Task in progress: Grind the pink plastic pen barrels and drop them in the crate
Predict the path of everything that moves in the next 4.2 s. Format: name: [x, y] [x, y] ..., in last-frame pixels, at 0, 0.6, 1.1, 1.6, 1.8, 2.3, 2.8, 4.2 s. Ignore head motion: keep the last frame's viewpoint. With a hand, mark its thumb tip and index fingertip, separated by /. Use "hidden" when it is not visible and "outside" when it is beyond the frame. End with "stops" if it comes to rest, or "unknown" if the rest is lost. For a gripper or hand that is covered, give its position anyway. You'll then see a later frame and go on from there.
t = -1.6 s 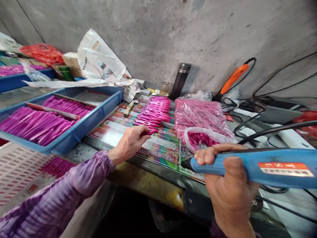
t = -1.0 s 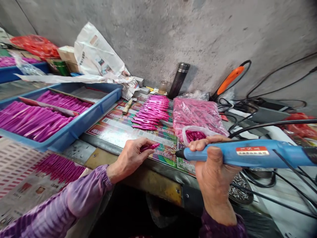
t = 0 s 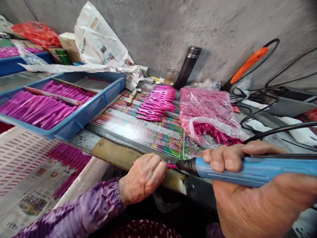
blue electric rotary tool: [255, 170] [258, 170] [256, 171] [262, 175] [261, 175] [260, 176] [263, 176] hidden
left hand: [165, 168]/[165, 173] [165, 167]/[169, 164] [164, 166]/[170, 162] [164, 167]/[171, 166] [164, 168]/[171, 166] [165, 169]/[172, 164] [165, 170]/[172, 165] [164, 164]/[166, 164]

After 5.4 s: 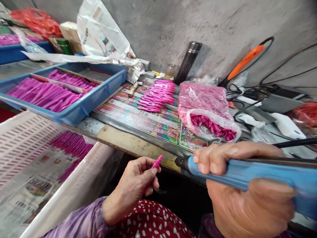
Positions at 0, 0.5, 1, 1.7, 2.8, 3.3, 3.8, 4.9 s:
blue electric rotary tool: [253, 175] [230, 172] [217, 171] [211, 171] [198, 163] [194, 160] [187, 151] [279, 156]
pink plastic pen barrel: [151, 173] [153, 178] [154, 176] [154, 176] [155, 175] [156, 175] [155, 175] [114, 122]
left hand: [165, 165]/[158, 170] [168, 170]/[162, 173] [170, 165]/[160, 172] [169, 165]/[161, 170] [162, 168]/[163, 171] [163, 169]/[162, 171] [163, 168]/[161, 171] [117, 121]/[120, 123]

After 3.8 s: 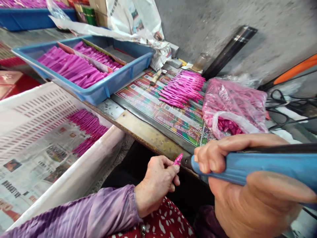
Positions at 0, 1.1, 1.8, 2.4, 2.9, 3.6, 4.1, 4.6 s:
blue electric rotary tool: [258, 169] outside outside outside outside outside outside outside
pink plastic pen barrel: [171, 172] [134, 108] [136, 102] stops
pink plastic pen barrel: hidden hidden hidden hidden hidden [172, 101] [172, 105] [173, 111]
left hand: [177, 166]/[176, 169] [136, 108]/[137, 111] [196, 132]/[193, 131] [211, 132]/[217, 119] [207, 168]/[213, 145] [177, 116]/[182, 114] [173, 107]/[172, 109] [176, 112]/[176, 112]
right hand: [269, 174]/[225, 151] outside/[298, 161] outside/[311, 168] outside/[316, 175] outside outside/[312, 180] outside outside/[312, 167]

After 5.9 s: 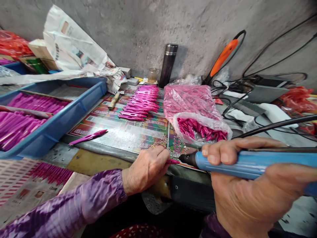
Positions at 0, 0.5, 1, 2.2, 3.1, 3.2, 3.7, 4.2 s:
blue electric rotary tool: [253, 164] [255, 167] [260, 168] [271, 175] [292, 219] [285, 225] hidden hidden
pink plastic pen barrel: [161, 161] [161, 161] [161, 161] [163, 163] [151, 171] [145, 179] [131, 213] [135, 216]
left hand: [166, 158]/[166, 166] [167, 159]/[166, 166] [168, 159]/[168, 162] [169, 162]/[168, 166] [160, 168]/[162, 172] [158, 175]/[157, 177] [148, 201]/[146, 199] [155, 196]/[149, 200]

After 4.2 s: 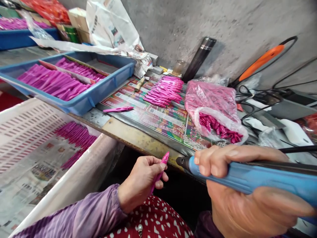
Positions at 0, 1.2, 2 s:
blue electric rotary tool: [252, 177] [215, 158] [209, 159]
left hand: [173, 165]/[166, 168] [168, 166]/[166, 169] [166, 166]/[166, 168]

